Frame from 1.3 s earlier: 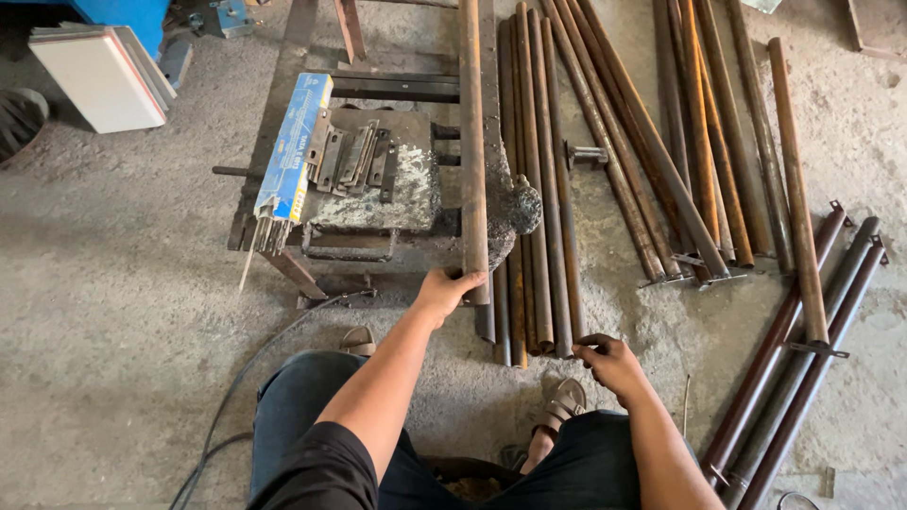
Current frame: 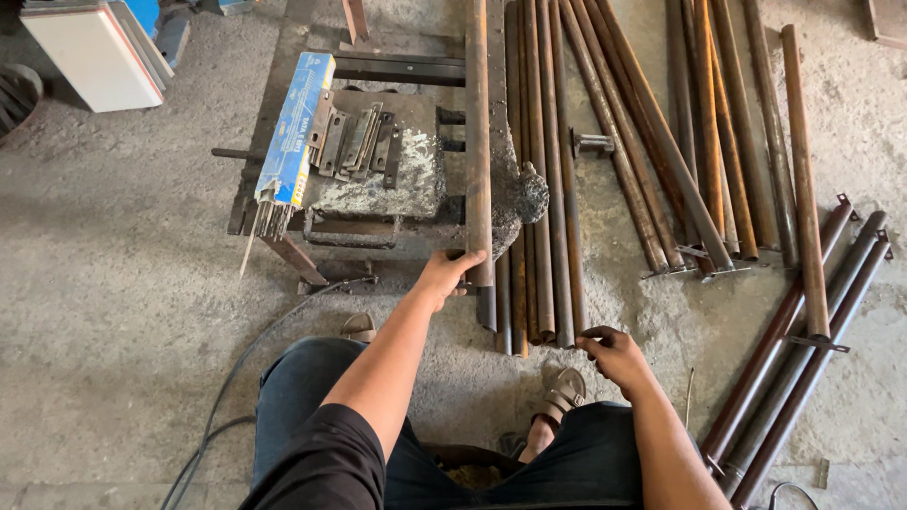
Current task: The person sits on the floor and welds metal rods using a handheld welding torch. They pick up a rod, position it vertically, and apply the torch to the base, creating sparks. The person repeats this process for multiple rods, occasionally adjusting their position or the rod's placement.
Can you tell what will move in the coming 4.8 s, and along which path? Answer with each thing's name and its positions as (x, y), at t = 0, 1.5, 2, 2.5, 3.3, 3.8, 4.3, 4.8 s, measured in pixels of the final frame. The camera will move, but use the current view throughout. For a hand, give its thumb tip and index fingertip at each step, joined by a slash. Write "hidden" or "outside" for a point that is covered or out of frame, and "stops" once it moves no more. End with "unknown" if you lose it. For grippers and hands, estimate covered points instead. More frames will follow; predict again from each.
rusty steel pipe: (478, 135) (439, 217) stops
flat metal bracket plate: hidden (388, 181) (365, 227) (385, 241) (480, 293) (477, 288) stops
black welding electrode holder with electrode: hidden hidden hidden hidden (694, 346) (585, 368) stops
left hand: (481, 254)/(475, 261) (382, 191)/(371, 195) (340, 227)/(346, 240) (379, 261)/(378, 265) (448, 294)/(447, 296) (452, 291)/(453, 289) stops
right hand: (580, 340)/(580, 338) (587, 347)/(589, 343) (725, 397)/(735, 388) unknown

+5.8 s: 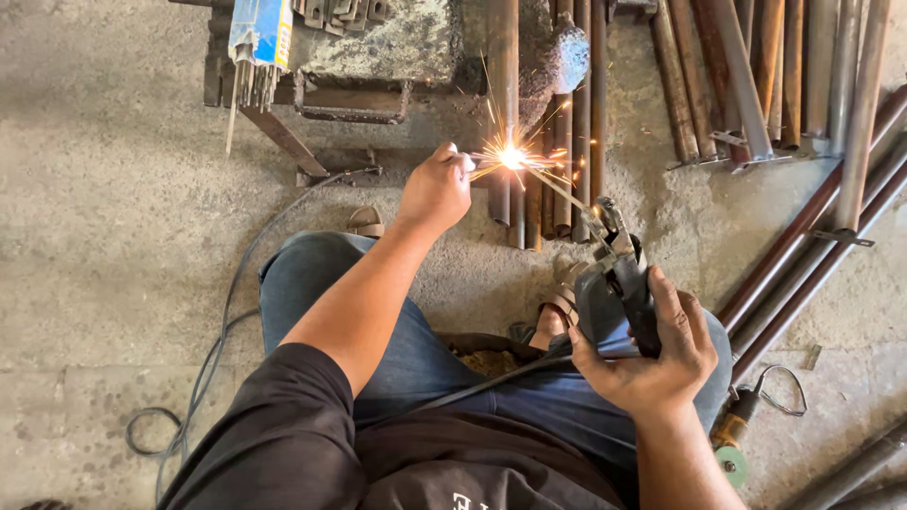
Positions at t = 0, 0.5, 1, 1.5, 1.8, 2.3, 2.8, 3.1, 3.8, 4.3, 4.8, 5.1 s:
black welding electrode holder with electrode: (628, 278) (641, 281) (635, 281) (632, 281) (634, 282) (637, 282) (657, 281) (646, 280) (647, 275) (659, 237) (611, 175) (586, 172)
left hand: (468, 172)/(467, 172) (471, 172)/(467, 171) (470, 172)/(466, 174) (471, 172)/(472, 172) (470, 172)/(481, 169) (472, 179)/(473, 175) (472, 174)/(467, 174) (472, 176)/(469, 172) (474, 178)/(467, 171) (474, 182)/(451, 176) (476, 184)/(447, 179) (476, 187)/(448, 184)
right hand: (582, 325)/(658, 267) (588, 329)/(669, 271) (590, 329)/(663, 270) (589, 328)/(662, 270) (586, 331)/(662, 273) (585, 326)/(667, 272) (596, 326)/(687, 270) (589, 325)/(677, 270) (592, 324)/(676, 263) (598, 295)/(689, 235) (566, 250)/(641, 170) (552, 241)/(612, 158)

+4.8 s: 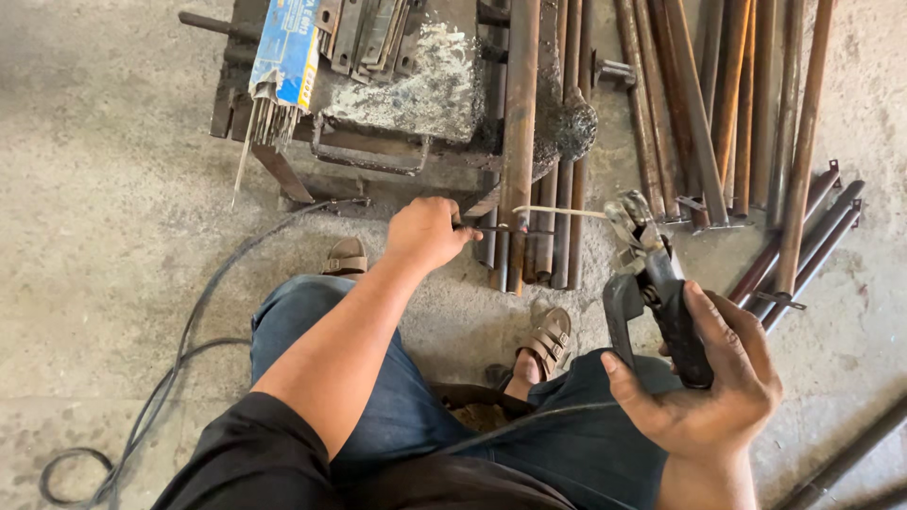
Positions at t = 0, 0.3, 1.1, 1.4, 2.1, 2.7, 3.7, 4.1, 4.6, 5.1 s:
flat metal bracket plate: (507, 231) (506, 231) (511, 239) (513, 239) (513, 237) (526, 235) stops
black welding electrode holder with electrode: (663, 286) (639, 279) (655, 244) (656, 241) (639, 242) (681, 251) (704, 266) stops
left hand: (482, 238)/(451, 226) (483, 241)/(452, 231) (477, 243)/(444, 226) (474, 234)/(449, 223) (476, 230)/(457, 220) (466, 290)/(440, 253) (471, 300)/(436, 276) stops
right hand: (611, 350)/(695, 288) (598, 340)/(669, 272) (615, 314)/(678, 238) (614, 311)/(677, 229) (599, 313)/(661, 229) (634, 309)/(714, 248) (656, 322)/(727, 258) (663, 318)/(732, 258) (660, 317)/(723, 256) (662, 320)/(724, 258)

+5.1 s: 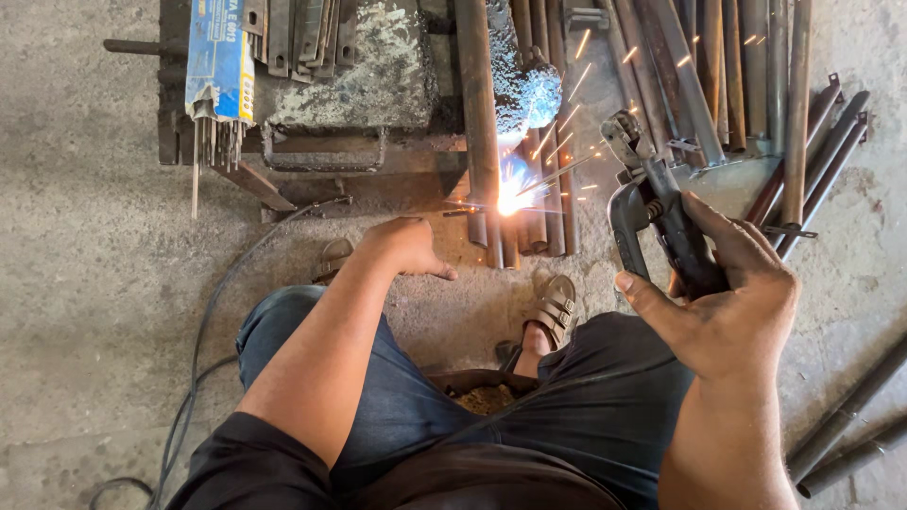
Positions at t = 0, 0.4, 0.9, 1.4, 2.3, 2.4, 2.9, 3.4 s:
black welding electrode holder with electrode: (665, 211) (672, 204) (682, 300) (577, 364) (571, 356) stops
right hand: (628, 276)/(685, 201) (632, 269)/(700, 200) (610, 330)/(671, 286) (546, 381)/(605, 340) (542, 371)/(594, 330) stops

